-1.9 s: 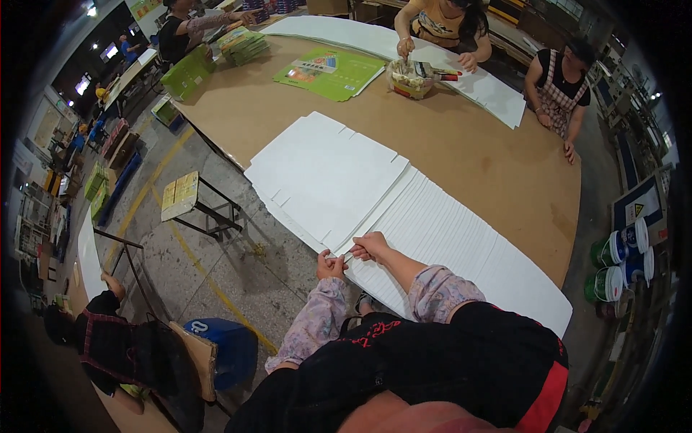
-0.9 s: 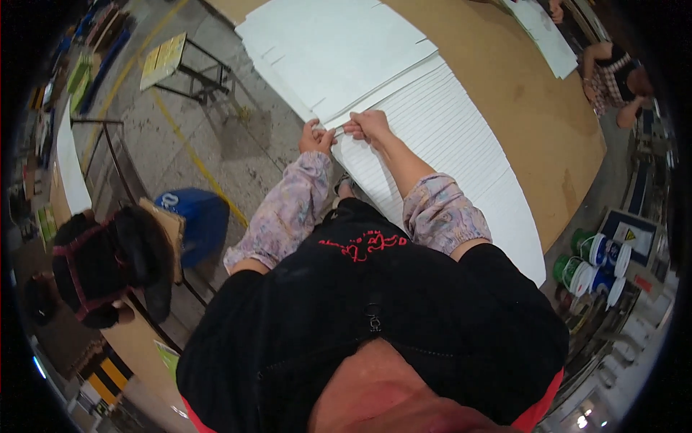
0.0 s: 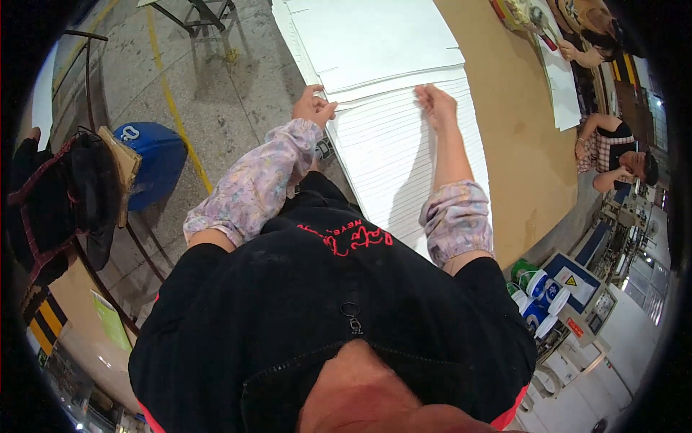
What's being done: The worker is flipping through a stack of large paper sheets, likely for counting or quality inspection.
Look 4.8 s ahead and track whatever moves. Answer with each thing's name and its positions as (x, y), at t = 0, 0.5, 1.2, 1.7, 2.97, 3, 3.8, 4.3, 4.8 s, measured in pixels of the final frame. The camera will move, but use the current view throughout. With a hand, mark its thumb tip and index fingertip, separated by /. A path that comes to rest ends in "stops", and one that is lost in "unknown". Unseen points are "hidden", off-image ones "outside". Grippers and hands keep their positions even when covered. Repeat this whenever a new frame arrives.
right hand: (429, 87)/(423, 89) (442, 75)/(444, 80) (437, 77)/(440, 81) (439, 78)/(442, 81) (456, 75)/(460, 74) (457, 76)/(462, 75) (455, 77)/(462, 76) (452, 76)/(459, 77) (448, 62)/(455, 72)

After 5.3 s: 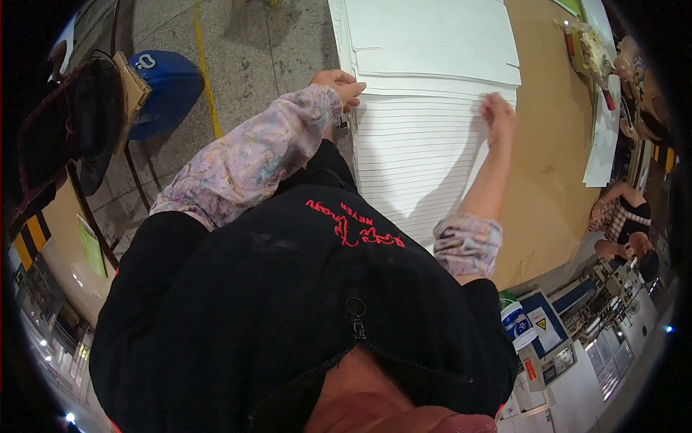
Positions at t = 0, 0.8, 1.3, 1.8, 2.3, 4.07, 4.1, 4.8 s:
stack of white die-cut paper sheets: (427, 26) (432, 30) (433, 33) (436, 34) (433, 27) (434, 14) stops
right hand: (495, 97)/(489, 98) (439, 102)/(433, 101) (487, 113)/(480, 112) (477, 100)/(472, 101) (472, 96)/(467, 99) (504, 100)/(515, 103) (505, 102)/(516, 104) (510, 92)/(518, 101)

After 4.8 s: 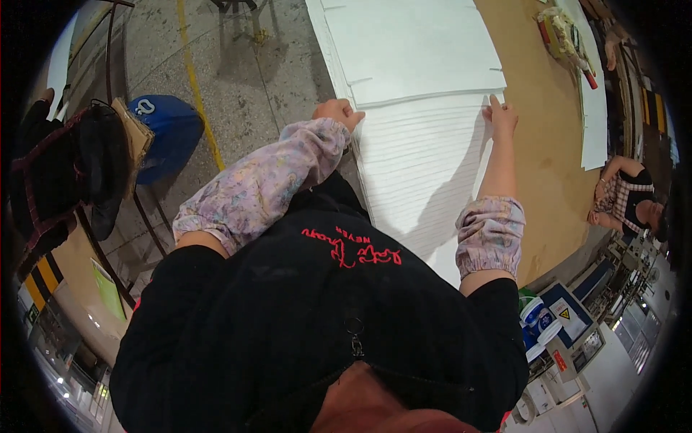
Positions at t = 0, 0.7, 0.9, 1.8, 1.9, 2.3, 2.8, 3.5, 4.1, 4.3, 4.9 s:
stack of white die-cut paper sheets: (409, 36) (395, 18) (399, 23) (402, 52) (404, 53) (402, 49) (400, 49) (395, 26) (400, 23) (400, 24) (406, 24)
left hand: (362, 116)/(347, 120) (360, 120)/(347, 121) (360, 118)/(347, 119) (353, 112)/(347, 117) (355, 110)/(349, 115) (354, 106)/(343, 115) (357, 118)/(348, 128) (353, 115)/(343, 126) (350, 115)/(345, 124) (347, 116)/(343, 125) (355, 118)/(347, 121)
right hand: (492, 97)/(501, 103) (486, 80)/(490, 84) (484, 82)/(493, 85) (485, 93)/(488, 98) (486, 93)/(490, 98) (488, 97)/(496, 94) (499, 106)/(500, 109) (494, 101)/(493, 106) stops

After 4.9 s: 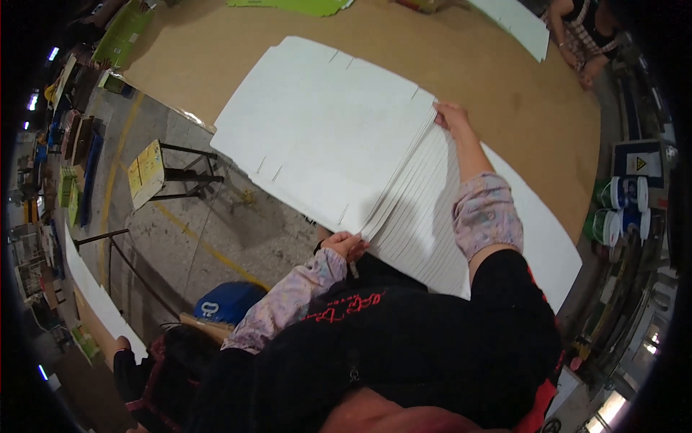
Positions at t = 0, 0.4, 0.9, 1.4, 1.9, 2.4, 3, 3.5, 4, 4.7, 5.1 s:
stack of white die-cut paper sheets: (322, 128) (318, 133) (317, 130) (312, 133) (319, 127) (318, 127) (316, 129) (321, 151) (342, 166) stops
left hand: (358, 232)/(355, 238) (360, 238)/(356, 242) (360, 235)/(356, 240) (363, 240)/(360, 244) (365, 236)/(361, 240) (368, 238)/(364, 244) (366, 236)/(363, 240) (369, 242)/(366, 238) (367, 242)/(369, 239) (366, 239)/(370, 242) (366, 234)/(370, 240)
right hand: (432, 105)/(434, 107) (430, 110)/(430, 107) (427, 95)/(426, 94) (425, 107)/(428, 106) (426, 100)/(429, 102) (428, 104)/(430, 105) (427, 104)/(429, 102) (414, 143)/(416, 137) (395, 205)/(393, 200) (378, 208)/(382, 211) (379, 206)/(384, 208)

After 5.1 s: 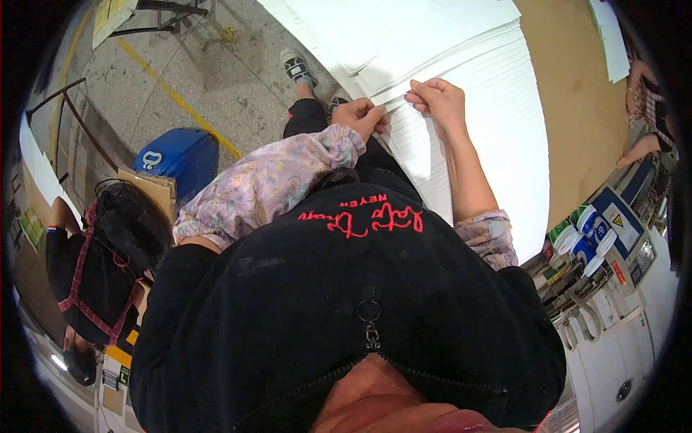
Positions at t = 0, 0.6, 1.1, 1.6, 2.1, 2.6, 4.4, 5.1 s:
stack of white die-cut paper sheets: (397, 19) (385, 8) (381, 13) (389, 12) (385, 13) (392, 14) outside outside
right hand: (415, 83)/(419, 89) (431, 76)/(436, 70) (512, 14)/(513, 21) (499, 14)/(511, 20) (498, 17)/(511, 21) (507, 20)/(512, 21) (489, 47)/(492, 47) (484, 42)/(487, 47)

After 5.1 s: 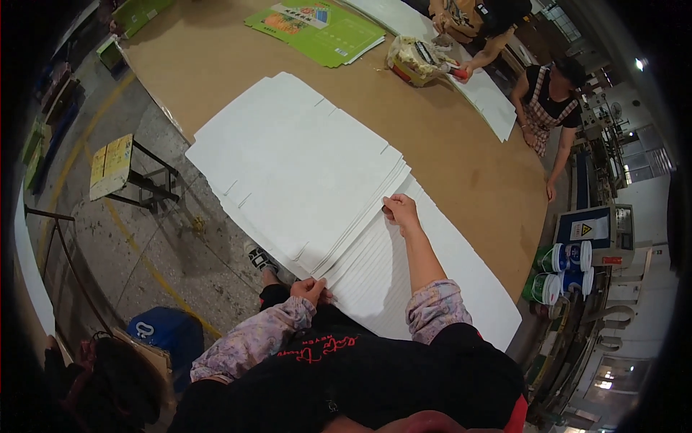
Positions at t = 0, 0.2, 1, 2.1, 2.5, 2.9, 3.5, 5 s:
stack of white die-cut paper sheets: (297, 168) (296, 167) (300, 187) (308, 200) (312, 206) (311, 205) (310, 204) (289, 167)
left hand: (323, 280)/(325, 291) (323, 278)/(325, 290) (323, 278)/(325, 290) (322, 277)/(327, 291) (324, 278)/(325, 295) (318, 274)/(301, 279) (320, 274)/(299, 268) (317, 277)/(310, 276)
right hand: (384, 200)/(388, 202) (381, 200)/(387, 201) (380, 201)/(386, 204) (383, 205)/(393, 205) (349, 235)/(350, 213) (346, 239)/(348, 215) (342, 238)/(348, 209) (353, 245)/(350, 244)

